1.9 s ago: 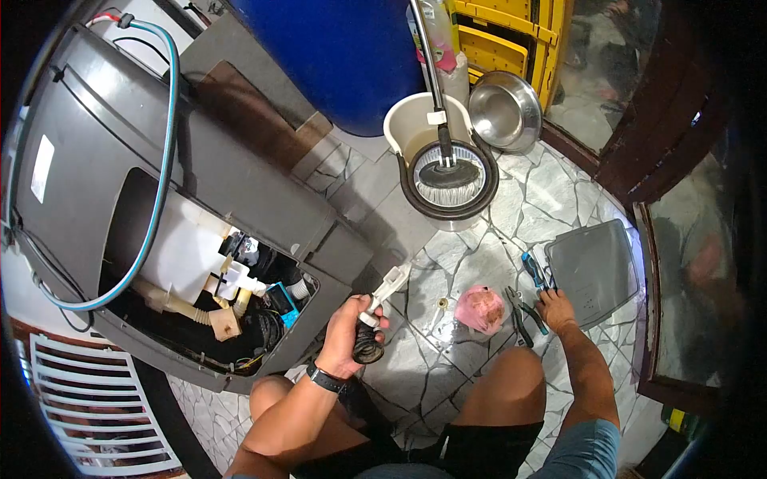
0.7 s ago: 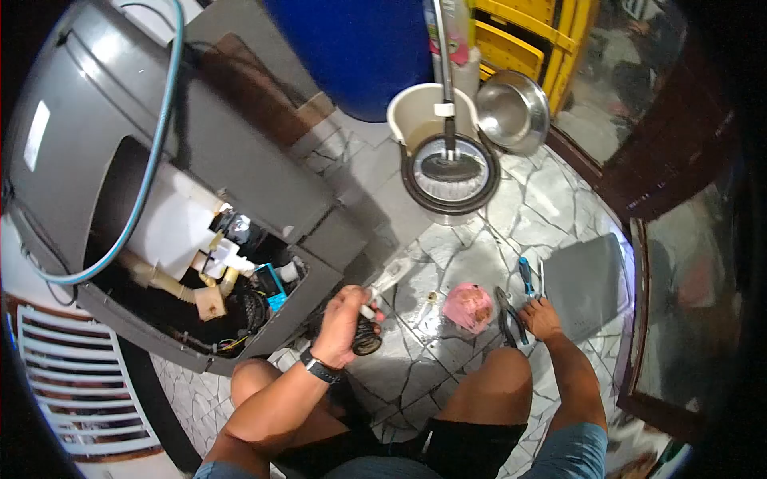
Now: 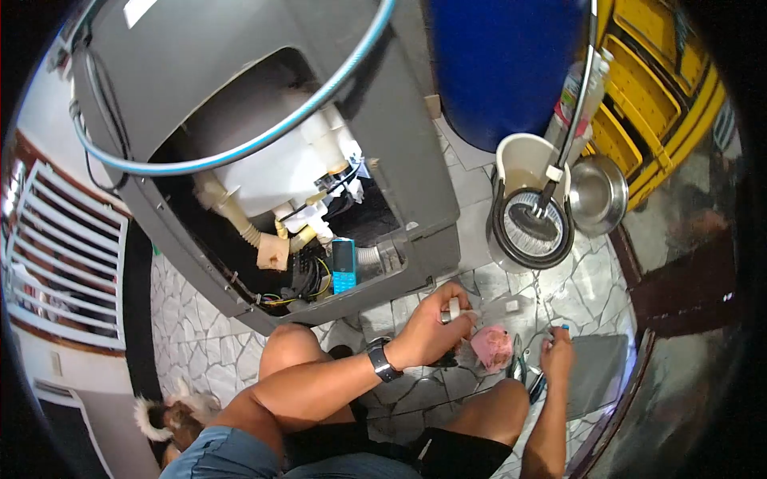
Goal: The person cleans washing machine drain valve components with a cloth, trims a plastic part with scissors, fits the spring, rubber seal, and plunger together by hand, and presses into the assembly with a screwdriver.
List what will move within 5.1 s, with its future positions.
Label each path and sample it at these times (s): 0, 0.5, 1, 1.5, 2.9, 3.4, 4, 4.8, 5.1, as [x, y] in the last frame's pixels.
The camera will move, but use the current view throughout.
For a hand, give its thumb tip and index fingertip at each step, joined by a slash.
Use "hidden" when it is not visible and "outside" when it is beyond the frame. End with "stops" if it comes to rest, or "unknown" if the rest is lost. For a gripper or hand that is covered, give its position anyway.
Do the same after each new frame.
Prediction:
white valve plunger with spring: [454, 310] [356, 271] [327, 236] [343, 234] [281, 271] [338, 332] [412, 349] [422, 351] [419, 342]
black rubber bellows seal: [445, 356] [355, 332] [334, 296] [351, 296] [293, 310] [346, 366] [406, 376] [410, 381] [412, 384]
tapered translucent plastic link: [501, 309] [418, 257] [365, 206] [385, 209] [291, 224] [342, 277] [440, 309] [451, 323] [451, 328]
white rectangular slotted plastic link: hidden hidden [364, 210] [364, 208] [376, 281] [373, 313] [461, 319] [470, 324] [472, 326]
left hand: [470, 319]/[463, 312] [376, 280]/[372, 266] [339, 233]/[338, 231] [357, 235]/[354, 231] [270, 251]/[277, 256] [319, 309]/[336, 313] [407, 326]/[414, 332] [422, 333]/[426, 337] [428, 336]/[426, 337]
right hand: [546, 343]/[552, 332] [348, 207]/[358, 194] [354, 194]/[354, 195] [354, 191]/[355, 188] [373, 282]/[384, 252] [369, 322]/[382, 275] [454, 332]/[470, 310] [462, 335]/[483, 313] [464, 338]/[483, 314]

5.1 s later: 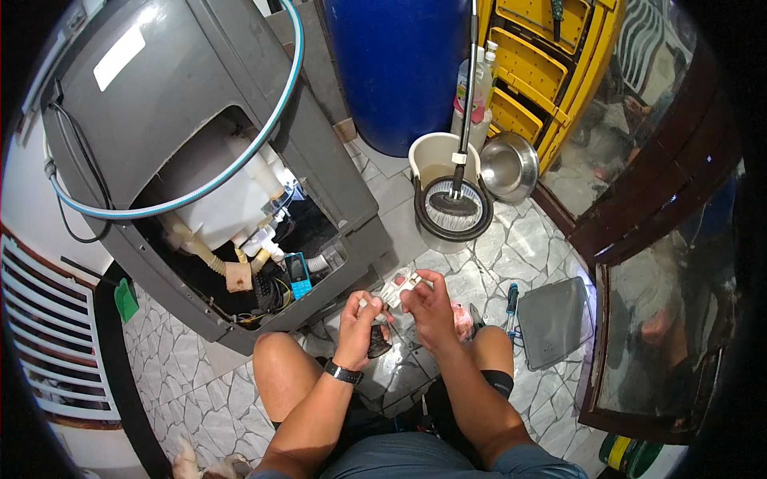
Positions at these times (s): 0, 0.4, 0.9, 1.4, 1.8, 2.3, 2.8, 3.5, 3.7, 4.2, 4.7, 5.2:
white valve plunger with spring: [370, 307] [370, 307] [376, 315] [370, 310] [363, 309] [377, 313] [389, 323] [397, 318] [402, 321] [407, 319] [390, 306] [383, 269]
black rubber bellows seal: [376, 342] [376, 341] [368, 339] [367, 341] [374, 341] [380, 345] [381, 350] [393, 346] [395, 348] [387, 352] [391, 335] [391, 349]
tapered translucent plastic link: [392, 289] [394, 288] [388, 289] [392, 291] [399, 296] [405, 297] [406, 302] [433, 297] [440, 299] [436, 300] [397, 277] [382, 226]
white rectangular slotted plastic link: [409, 284] [411, 287] [406, 288] [404, 298] [416, 300] [459, 283] [469, 288] [472, 294] [473, 296] [476, 303] stops
left hand: [375, 299]/[375, 302] [378, 299]/[375, 304] [373, 299]/[380, 296] [370, 305]/[375, 299] [382, 311]/[373, 301] [389, 311]/[383, 308] [388, 313]/[386, 313] [405, 310]/[402, 313] [411, 313]/[407, 313] [422, 319]/[415, 316] [398, 297]/[397, 290] [374, 246]/[383, 247]
right hand: [403, 293]/[415, 274] [406, 295]/[417, 275] [396, 300]/[410, 276] [394, 313]/[409, 286] [408, 312]/[422, 286] [453, 286]/[458, 280] [461, 302]/[469, 292] [433, 300]/[433, 279] [440, 294]/[441, 284] [430, 299]/[432, 289] [400, 334]/[404, 325] [406, 353]/[408, 343]

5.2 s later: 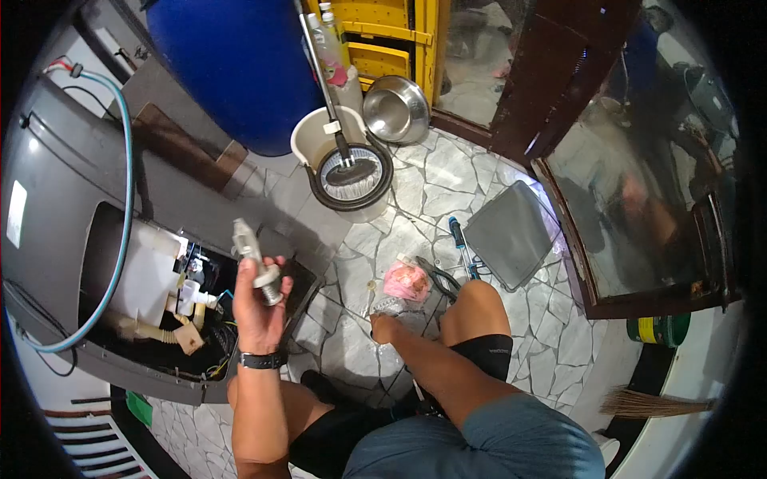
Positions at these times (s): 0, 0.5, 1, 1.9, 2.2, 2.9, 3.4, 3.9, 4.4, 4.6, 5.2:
white valve plunger with spring: [266, 279] [250, 283] [268, 270] [236, 286] [235, 288] [256, 286] [248, 279] [270, 291] [267, 291] [255, 292] [263, 289]
tapered translucent plastic link: [246, 241] [231, 247] [242, 242] [216, 251] [214, 252] [240, 252] [242, 251] [258, 248] [253, 243] [239, 249] [242, 250]
blue-handled scissors: [472, 263] [474, 268] [475, 272] [484, 278] [498, 275] [240, 235] [237, 232] [253, 228] [249, 221] [297, 265] [246, 253]
left hand: [245, 263]/[258, 259] [229, 267]/[239, 257] [250, 258]/[255, 247] [209, 263]/[232, 258] [209, 265]/[231, 258] [233, 265]/[253, 252] [254, 269]/[235, 250] [252, 263]/[272, 266] [245, 261]/[270, 270] [229, 261]/[255, 265] [239, 260]/[261, 264]
right hand: [376, 332]/[374, 321] [480, 260]/[478, 258] [480, 267]/[482, 268] [485, 296]/[494, 277] [502, 279]/[509, 267] [233, 243]/[244, 235] [239, 251]/[242, 240] [247, 245]/[254, 236] [247, 238]/[255, 222] [301, 259]/[293, 239] [235, 256]/[242, 218]

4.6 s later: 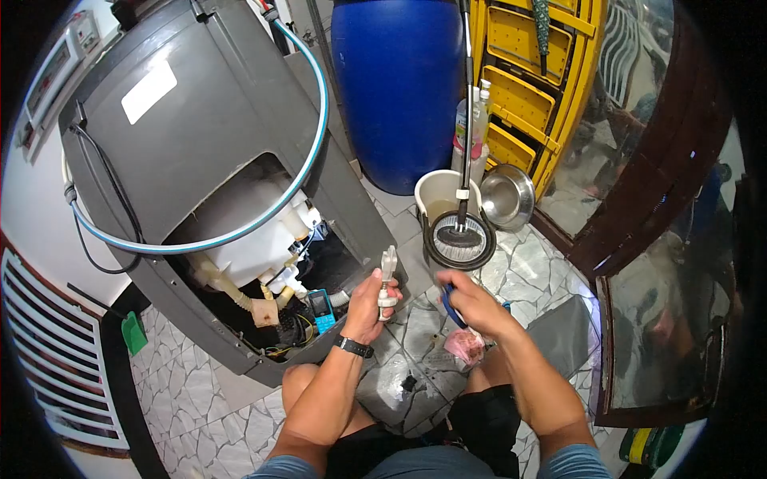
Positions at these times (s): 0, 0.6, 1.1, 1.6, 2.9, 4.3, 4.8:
white valve plunger with spring: [386, 303] [398, 304] [410, 328] [395, 289] [383, 291] [386, 320] [387, 321]
tapered translucent plastic link: [388, 263] [401, 266] [424, 298] [384, 259] [363, 259] [385, 268] [387, 267]
blue-handled scissors: [447, 296] [419, 271] [467, 217] [408, 300] [393, 306] [438, 303] [436, 304]
left hand: [377, 269]/[395, 282] [389, 272]/[404, 283] [411, 301]/[425, 310] [390, 273]/[400, 272] [368, 266]/[375, 263] [381, 273]/[391, 267] [383, 274]/[394, 275]
right hand: [448, 293]/[444, 275] [405, 269]/[417, 242] [453, 217]/[467, 199] [391, 300]/[405, 277] [375, 294]/[390, 283] [438, 330]/[430, 303] [437, 328]/[430, 303]

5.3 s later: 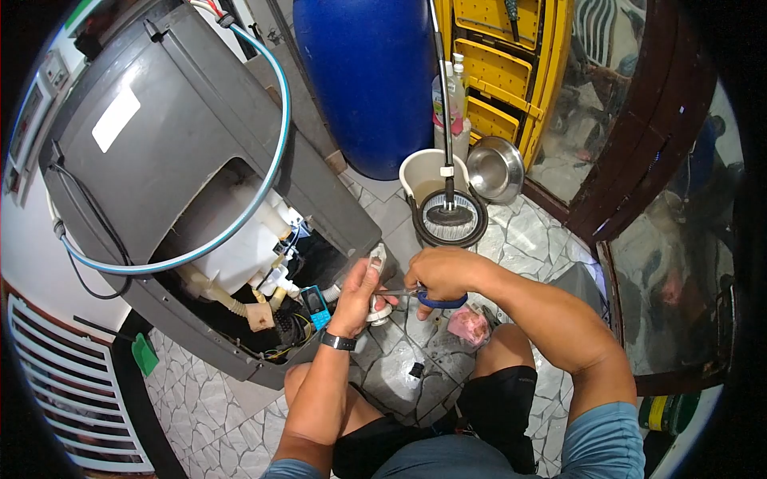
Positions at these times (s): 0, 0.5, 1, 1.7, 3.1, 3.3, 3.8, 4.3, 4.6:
white valve plunger with spring: [379, 313] [382, 309] [373, 284] [376, 285] [403, 297] [408, 300] stops
tapered translucent plastic link: [378, 260] [389, 268] [386, 257] [396, 269] [425, 291] [428, 293] [423, 297] [422, 293] [426, 298]
blue-handled scissors: [423, 296] [432, 302] [432, 299] [430, 315] [448, 324] [446, 325] [435, 327] [440, 331] [442, 336]
left hand: [373, 267]/[384, 266] [385, 272]/[392, 277] [378, 276]/[383, 265] [401, 292]/[387, 274] [425, 305]/[411, 296] [427, 308]/[413, 298] [422, 314]/[408, 299] stops
right hand: [424, 317]/[423, 291] [431, 323]/[430, 299] [425, 320]/[423, 295] [415, 327]/[423, 304] [457, 339]/[449, 313] [441, 303]/[445, 273] [430, 304]/[418, 289] [432, 299]/[423, 288] [436, 301]/[426, 290]

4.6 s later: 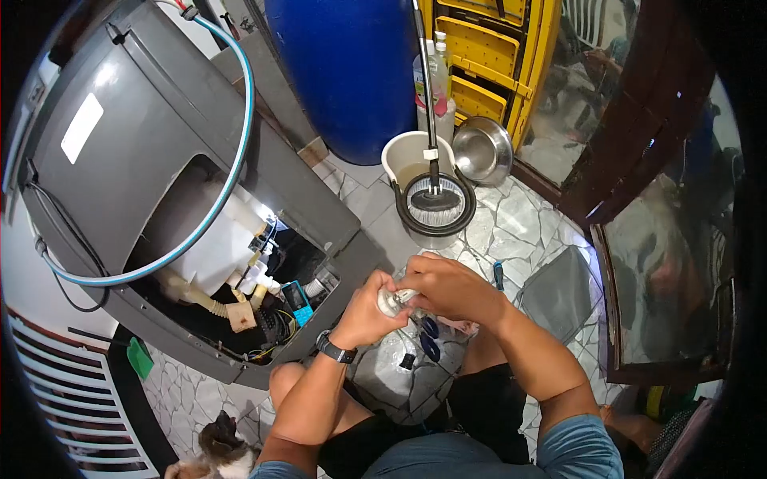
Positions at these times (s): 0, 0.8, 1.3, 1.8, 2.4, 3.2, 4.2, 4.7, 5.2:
white valve plunger with spring: [389, 302] [385, 303] [391, 306] [386, 305] [361, 296] [371, 304] [358, 290] stops
tapered translucent plastic link: [407, 295] [399, 299] [408, 296] [428, 278] [482, 296] hidden hidden hidden hidden
white rectangular slotted plastic link: hidden hidden hidden hidden [464, 291] [464, 288] [395, 261] [387, 266] [383, 263]
blue-handled scissors: [427, 334] [421, 339] [430, 346] [427, 343] [413, 324] [419, 330] [414, 333] [408, 332] [417, 334]
left hand: [409, 312]/[390, 291] [405, 314]/[387, 291] [410, 318]/[400, 295] [404, 318]/[389, 294] [384, 308]/[367, 285] [396, 316]/[377, 292] [385, 303]/[365, 284] [380, 301]/[359, 283] [381, 297]/[364, 280]
right hand: [418, 299]/[407, 287] [413, 299]/[405, 293] [417, 307]/[404, 293] [422, 298]/[419, 278] [481, 304]/[479, 296] [463, 294]/[465, 286] [400, 272]/[396, 235] [393, 276]/[388, 243] [387, 272]/[381, 240]

